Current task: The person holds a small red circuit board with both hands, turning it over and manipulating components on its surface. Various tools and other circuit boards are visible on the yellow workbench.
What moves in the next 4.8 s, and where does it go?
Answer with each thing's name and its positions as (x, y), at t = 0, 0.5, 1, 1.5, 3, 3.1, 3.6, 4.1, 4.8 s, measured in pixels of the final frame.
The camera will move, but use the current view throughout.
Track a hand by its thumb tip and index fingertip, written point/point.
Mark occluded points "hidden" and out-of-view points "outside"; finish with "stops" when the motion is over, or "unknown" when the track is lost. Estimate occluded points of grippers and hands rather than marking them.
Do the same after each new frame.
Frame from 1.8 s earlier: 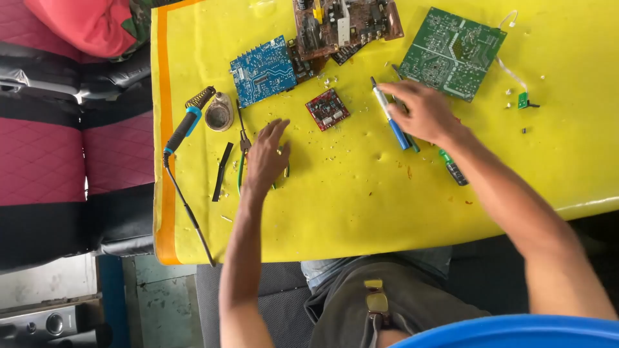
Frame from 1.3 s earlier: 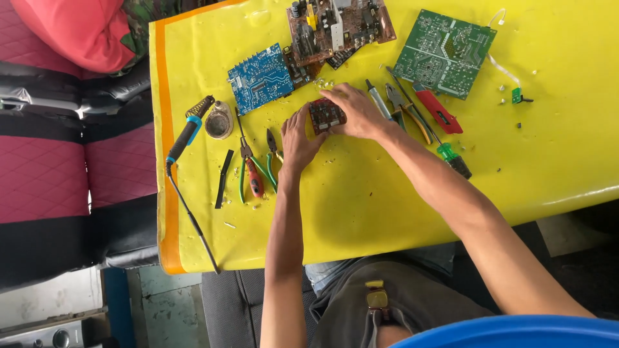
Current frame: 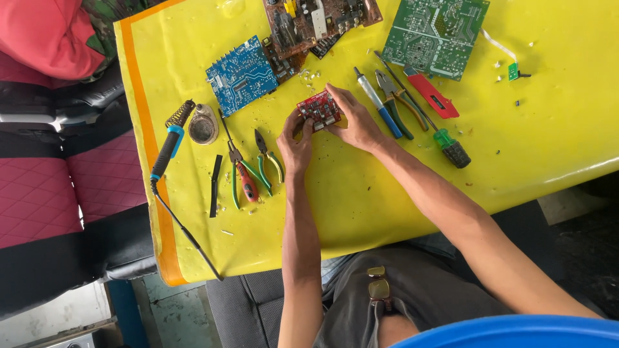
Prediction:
left hand: (311, 120)/(302, 108) (313, 112)/(302, 101) (309, 111)/(304, 99) (313, 111)/(310, 102) (310, 111)/(295, 97) (308, 111)/(307, 102) (305, 112)/(301, 102) stops
right hand: (326, 127)/(327, 81) (335, 93)/(330, 77) (337, 97)/(329, 87) (333, 96)/(329, 89) (329, 101)/(321, 90) (328, 103)/(319, 92) (331, 103)/(323, 93) (328, 102)/(323, 88) (337, 97)/(330, 81)

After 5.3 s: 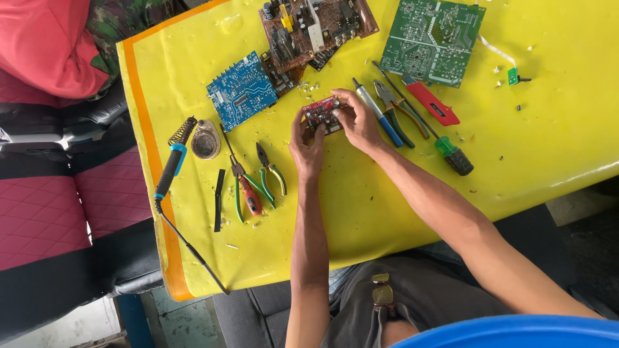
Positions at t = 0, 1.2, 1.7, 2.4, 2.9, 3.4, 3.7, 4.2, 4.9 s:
left hand: (324, 127)/(302, 108) (317, 125)/(309, 120) (316, 126)/(309, 122) (316, 127)/(309, 119) (317, 126)/(309, 118) (316, 127)/(308, 119) (313, 126)/(310, 122) (317, 125)/(312, 120) (311, 126)/(309, 115)
right hand: (336, 108)/(333, 90) (328, 115)/(324, 91) (327, 118)/(322, 94) (326, 119)/(320, 90) (325, 121)/(320, 92) (327, 118)/(324, 92) (330, 117)/(327, 97) (328, 116)/(323, 99) (331, 114)/(327, 92)

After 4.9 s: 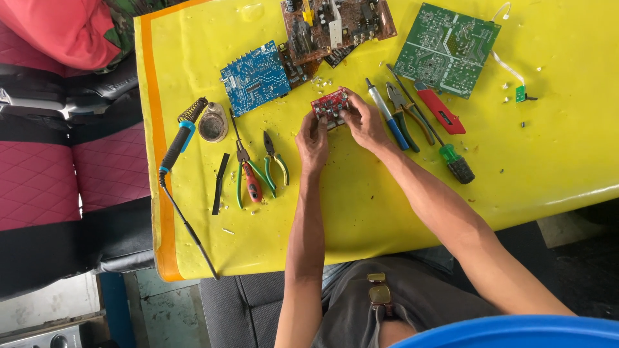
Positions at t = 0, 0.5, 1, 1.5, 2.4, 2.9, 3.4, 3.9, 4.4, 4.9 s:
left hand: (323, 119)/(322, 108) (326, 120)/(323, 107) (328, 123)/(324, 108) (332, 122)/(320, 105) (336, 125)/(319, 104) (330, 119)/(322, 107) stops
right hand: (344, 110)/(342, 88) (349, 114)/(346, 88) (343, 113)/(348, 88) (340, 118)/(347, 90) (346, 113)/(345, 88) (351, 112)/(347, 97) (347, 109)/(346, 108) stops

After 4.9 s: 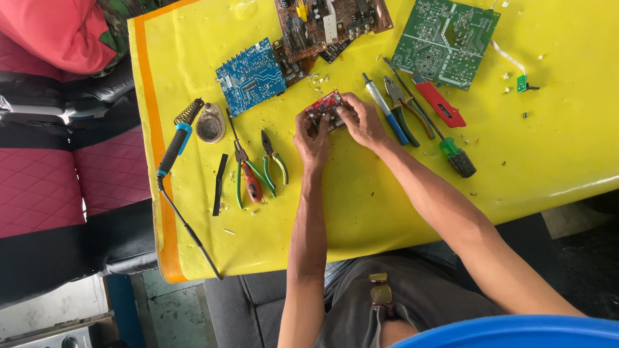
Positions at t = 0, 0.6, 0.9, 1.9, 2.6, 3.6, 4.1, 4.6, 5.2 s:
right hand: (341, 108)/(338, 104) (342, 104)/(341, 107) (340, 108)/(340, 109) (345, 102)/(338, 88) (339, 104)/(339, 98) (342, 107)/(334, 100) (344, 106)/(336, 98) (342, 105)/(337, 95) (336, 108)/(337, 89)

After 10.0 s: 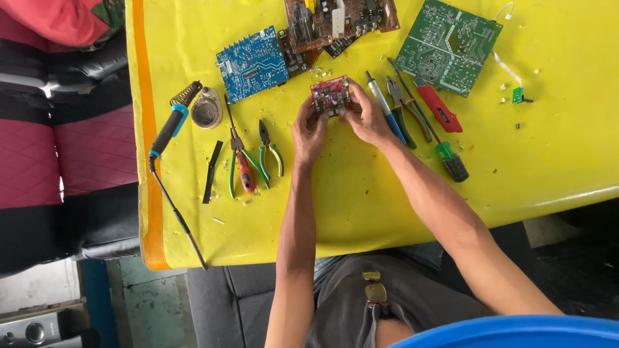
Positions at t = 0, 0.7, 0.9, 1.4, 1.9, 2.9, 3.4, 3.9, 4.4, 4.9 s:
right hand: (341, 107)/(343, 77) (341, 107)/(345, 73) (341, 102)/(343, 75) (345, 100)/(351, 80) (343, 99)/(348, 80) (342, 95)/(349, 74) (339, 95)/(344, 76) (339, 91)/(344, 75) (341, 90)/(345, 70) (336, 95)/(340, 86)

